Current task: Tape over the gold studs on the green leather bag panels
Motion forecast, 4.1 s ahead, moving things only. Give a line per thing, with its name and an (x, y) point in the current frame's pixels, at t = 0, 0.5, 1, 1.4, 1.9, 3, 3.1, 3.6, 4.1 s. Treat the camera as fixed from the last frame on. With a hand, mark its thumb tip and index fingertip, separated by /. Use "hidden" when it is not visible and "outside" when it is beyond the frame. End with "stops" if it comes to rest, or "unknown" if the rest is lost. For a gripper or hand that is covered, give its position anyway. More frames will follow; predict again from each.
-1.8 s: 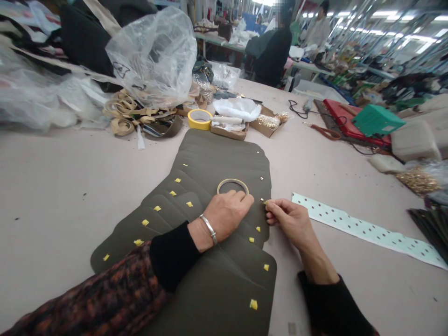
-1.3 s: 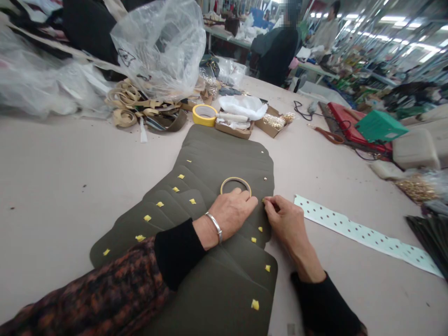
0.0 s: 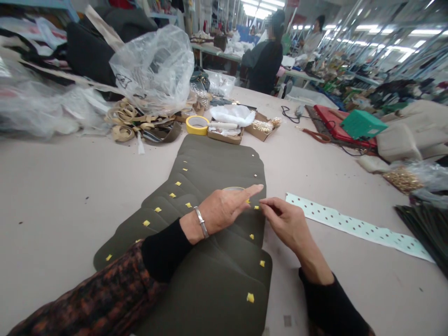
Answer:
thin yellow tape roll: (234, 195) (239, 195) (246, 176) (230, 180) (225, 202) (223, 188) (223, 187) (226, 191) (224, 192)
left hand: (248, 204)/(260, 188) (253, 209)/(260, 196) (260, 187)/(257, 189) (242, 190)/(243, 190) (239, 226)/(236, 219) (237, 201)/(237, 199) (236, 199)/(237, 197) (239, 206)/(241, 205) (239, 206)/(239, 206)
right hand: (263, 208)/(258, 207) (261, 208)/(254, 210) (267, 186)/(266, 189) (260, 189)/(259, 191) (262, 190)/(260, 191) (259, 198)/(257, 199) (257, 199)/(256, 200) (258, 210)/(259, 216) (257, 211)/(257, 208)

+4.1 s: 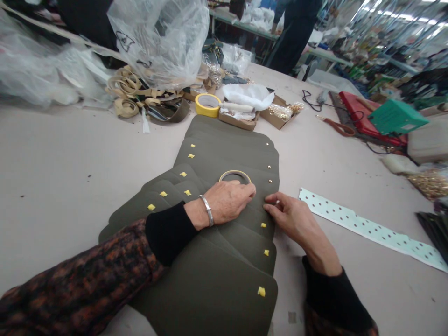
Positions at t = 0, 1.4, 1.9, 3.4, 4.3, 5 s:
thin yellow tape roll: (235, 182) (253, 190) (254, 186) (240, 183) (247, 180) (249, 185)
left hand: (250, 199)/(250, 199) (269, 210)/(279, 187) (270, 201)/(272, 198) (252, 199)/(253, 201) (260, 196)/(263, 196) (263, 198)/(265, 197)
right hand: (269, 206)/(268, 201) (279, 209)/(271, 204) (280, 205)/(274, 206) (278, 188)/(277, 184) (276, 201)/(270, 199) (275, 203)/(267, 202)

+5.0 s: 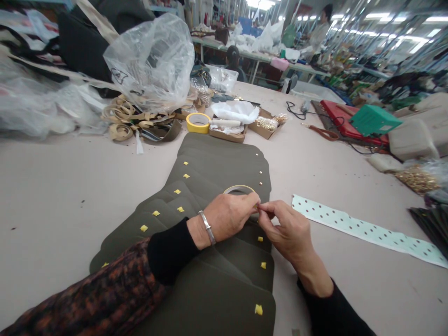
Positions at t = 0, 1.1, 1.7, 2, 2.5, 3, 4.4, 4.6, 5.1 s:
thin yellow tape roll: (240, 197) (233, 194) (234, 194) (238, 187) (244, 193) (239, 192) (234, 193) (234, 192) (238, 192)
left hand: (254, 208)/(256, 208) (248, 208)/(248, 209) (248, 209)/(248, 210) (251, 201)/(255, 201) (259, 208)/(266, 191) (257, 203)/(254, 207) (249, 208)/(248, 209) (250, 206)/(249, 207) (255, 202)/(264, 185)
right hand: (266, 212)/(258, 213) (259, 208)/(256, 209) (259, 208)/(259, 215) (258, 216)/(259, 227) (266, 208)/(259, 207) (262, 203)/(260, 205) (263, 197)/(260, 201) (263, 201)/(261, 207) (265, 202)/(259, 196)

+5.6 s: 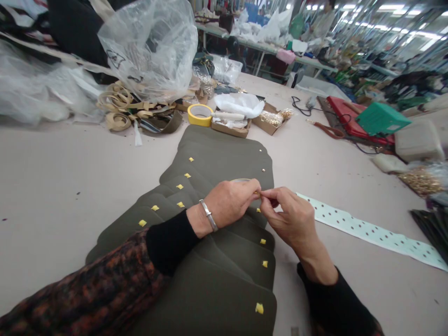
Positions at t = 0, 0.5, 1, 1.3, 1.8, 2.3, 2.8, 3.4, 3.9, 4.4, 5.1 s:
thin yellow tape roll: (242, 188) (230, 177) (233, 177) (233, 177) (233, 178) (240, 178) (243, 183) (241, 181) (233, 181) stops
left hand: (258, 196)/(257, 196) (247, 188)/(246, 190) (246, 189)/(246, 191) (247, 188)/(247, 190) (248, 190)/(248, 191) (252, 189)/(255, 188) (258, 196)/(265, 175) (257, 192)/(253, 196) (245, 195)/(245, 196) (245, 193)/(245, 195) (247, 190)/(245, 192)
right hand: (266, 199)/(261, 200) (263, 192)/(263, 194) (264, 193)/(261, 195) (271, 191)/(269, 188) (264, 193)/(262, 201) (263, 201)/(256, 202) (264, 198)/(258, 192) (261, 193)/(259, 195) (264, 178)/(263, 183) (265, 176)/(267, 168) (262, 175)/(262, 182)

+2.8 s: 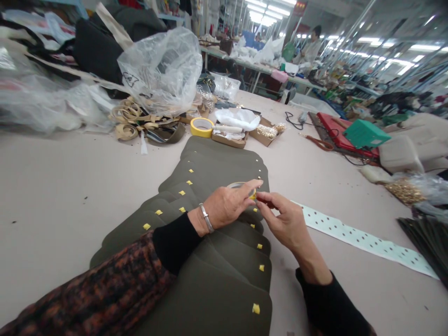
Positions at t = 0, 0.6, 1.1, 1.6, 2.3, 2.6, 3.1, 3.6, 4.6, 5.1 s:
thin yellow tape roll: (241, 190) (239, 188) (231, 188) (231, 188) (230, 188) (228, 187) (228, 187) (230, 184) (107, 181) (106, 182)
stack of green leather panels with yellow tape: (191, 259) (191, 259) (191, 259) (191, 259) (193, 259) (192, 259) (191, 258) (191, 258) (193, 252) (163, 289)
left hand: (254, 202)/(261, 183) (253, 198)/(250, 202) (242, 201)/(243, 203) (242, 200)/(243, 202) (244, 197)/(243, 199) (241, 197)/(241, 199) (244, 197)/(242, 199) (243, 194)/(243, 195) (133, 202)/(126, 172) (118, 320)/(103, 224)
right hand: (260, 204)/(254, 198) (257, 200)/(255, 202) (260, 186)/(259, 191) (261, 184)/(263, 177) (258, 183)/(258, 190) (258, 194)/(255, 197) (263, 193)/(261, 188) (259, 202)/(254, 199) (208, 191)/(214, 186) (197, 312)/(186, 233)

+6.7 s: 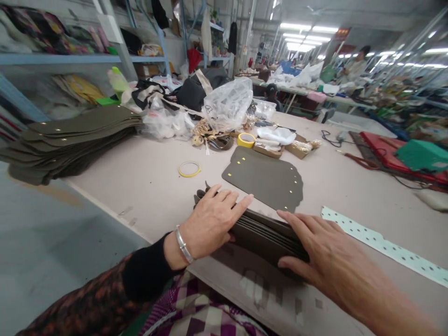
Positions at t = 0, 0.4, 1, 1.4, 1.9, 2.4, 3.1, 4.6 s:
stack of green leather panels with yellow tape: (255, 233) (264, 238) (259, 238) (259, 240) (261, 239) (252, 238) (254, 234) (266, 238)
left hand: (235, 233)/(254, 199) (232, 227)/(256, 199) (232, 227)/(257, 201) (235, 226)/(256, 198) (235, 226)/(256, 200) (233, 225)/(254, 202) (239, 225)/(255, 206) (207, 244)/(201, 181)
right hand: (284, 253)/(278, 219) (342, 252)/(328, 246) (383, 273)/(381, 237) (355, 304)/(351, 296) (335, 256)/(335, 246) (413, 307)/(383, 261) outside/(410, 314) unknown

